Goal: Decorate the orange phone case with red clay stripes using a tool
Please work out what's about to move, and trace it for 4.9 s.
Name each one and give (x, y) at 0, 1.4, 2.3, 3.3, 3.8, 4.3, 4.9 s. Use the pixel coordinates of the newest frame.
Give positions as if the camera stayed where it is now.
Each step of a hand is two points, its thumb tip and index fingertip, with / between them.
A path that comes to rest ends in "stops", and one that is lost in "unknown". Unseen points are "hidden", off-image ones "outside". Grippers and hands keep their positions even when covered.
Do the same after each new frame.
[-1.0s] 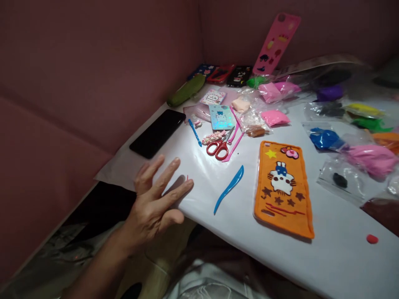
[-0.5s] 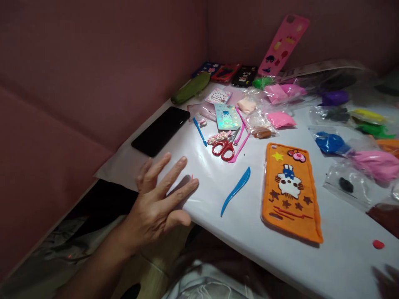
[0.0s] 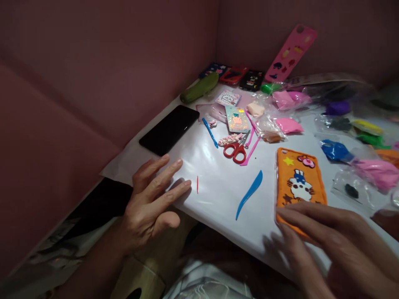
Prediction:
thin red clay strip: (198, 184) (198, 184) (179, 183) (174, 190) (173, 184) (226, 197) (321, 220)
left hand: (176, 220)/(190, 184) (166, 214)/(185, 183) (157, 209)/(178, 181) (161, 186)/(177, 176) (164, 177)/(169, 181) (197, 201)/(209, 206) (250, 208)/(248, 200)
right hand: (287, 226)/(278, 210) (208, 198)/(201, 194) (200, 198)/(194, 195) (194, 203)/(189, 196) (197, 203)/(190, 198) (215, 212)/(203, 212) (344, 231)/(331, 225)

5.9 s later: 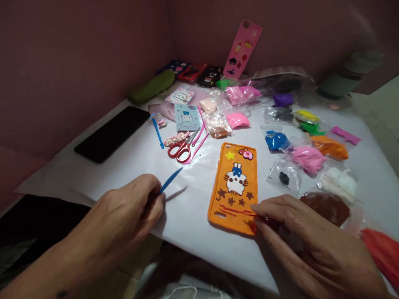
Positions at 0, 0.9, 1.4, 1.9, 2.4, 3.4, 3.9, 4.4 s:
blue plastic sculpting knife: (165, 186) (188, 220) (196, 220) (203, 223) (203, 224) (205, 226) (207, 226) (209, 226)
thin red clay strip: (249, 213) (239, 216) (240, 217) (241, 216) stops
left hand: (161, 198)/(154, 207) (207, 218)/(219, 219) (214, 218)/(227, 219) (222, 221)/(234, 221) (222, 224)/(233, 224) (227, 221)/(234, 223) unknown
right hand: (269, 219)/(252, 217) (255, 224)/(246, 209) (253, 224)/(244, 207) (255, 221)/(245, 205) (255, 219)/(245, 202) (256, 219)/(244, 201) (254, 221)/(244, 202) (256, 227)/(242, 208)

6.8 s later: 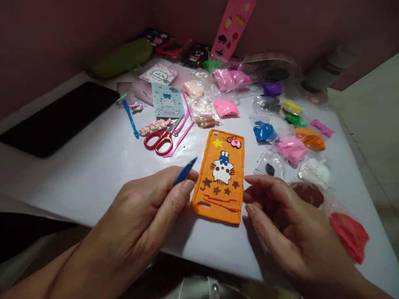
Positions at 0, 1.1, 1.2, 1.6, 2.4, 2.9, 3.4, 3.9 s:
blue plastic sculpting knife: hidden (136, 227) (150, 253) (196, 294) (203, 285) (208, 273) stops
thin red clay strip: (232, 209) (232, 209) (232, 209) (232, 209) (234, 232) (231, 231) stops
right hand: (248, 203)/(241, 186) (245, 208)/(236, 199) (244, 210)/(235, 201) (241, 215)/(235, 213) (235, 229)/(234, 219) (236, 222)/(235, 227) (236, 224)/(234, 230) (236, 225)/(235, 231)

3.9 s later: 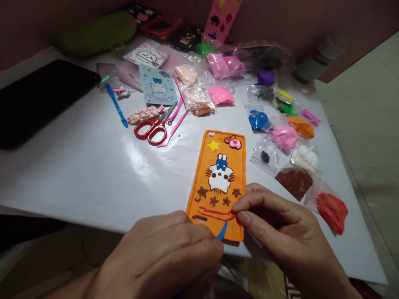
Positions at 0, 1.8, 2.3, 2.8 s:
left hand: (225, 285)/(213, 261) (201, 255)/(209, 271) (207, 256)/(219, 269) (208, 253)/(210, 261)

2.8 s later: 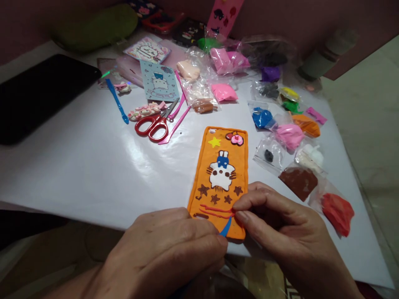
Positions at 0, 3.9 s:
left hand: (210, 252)/(212, 261) outside/(224, 273)

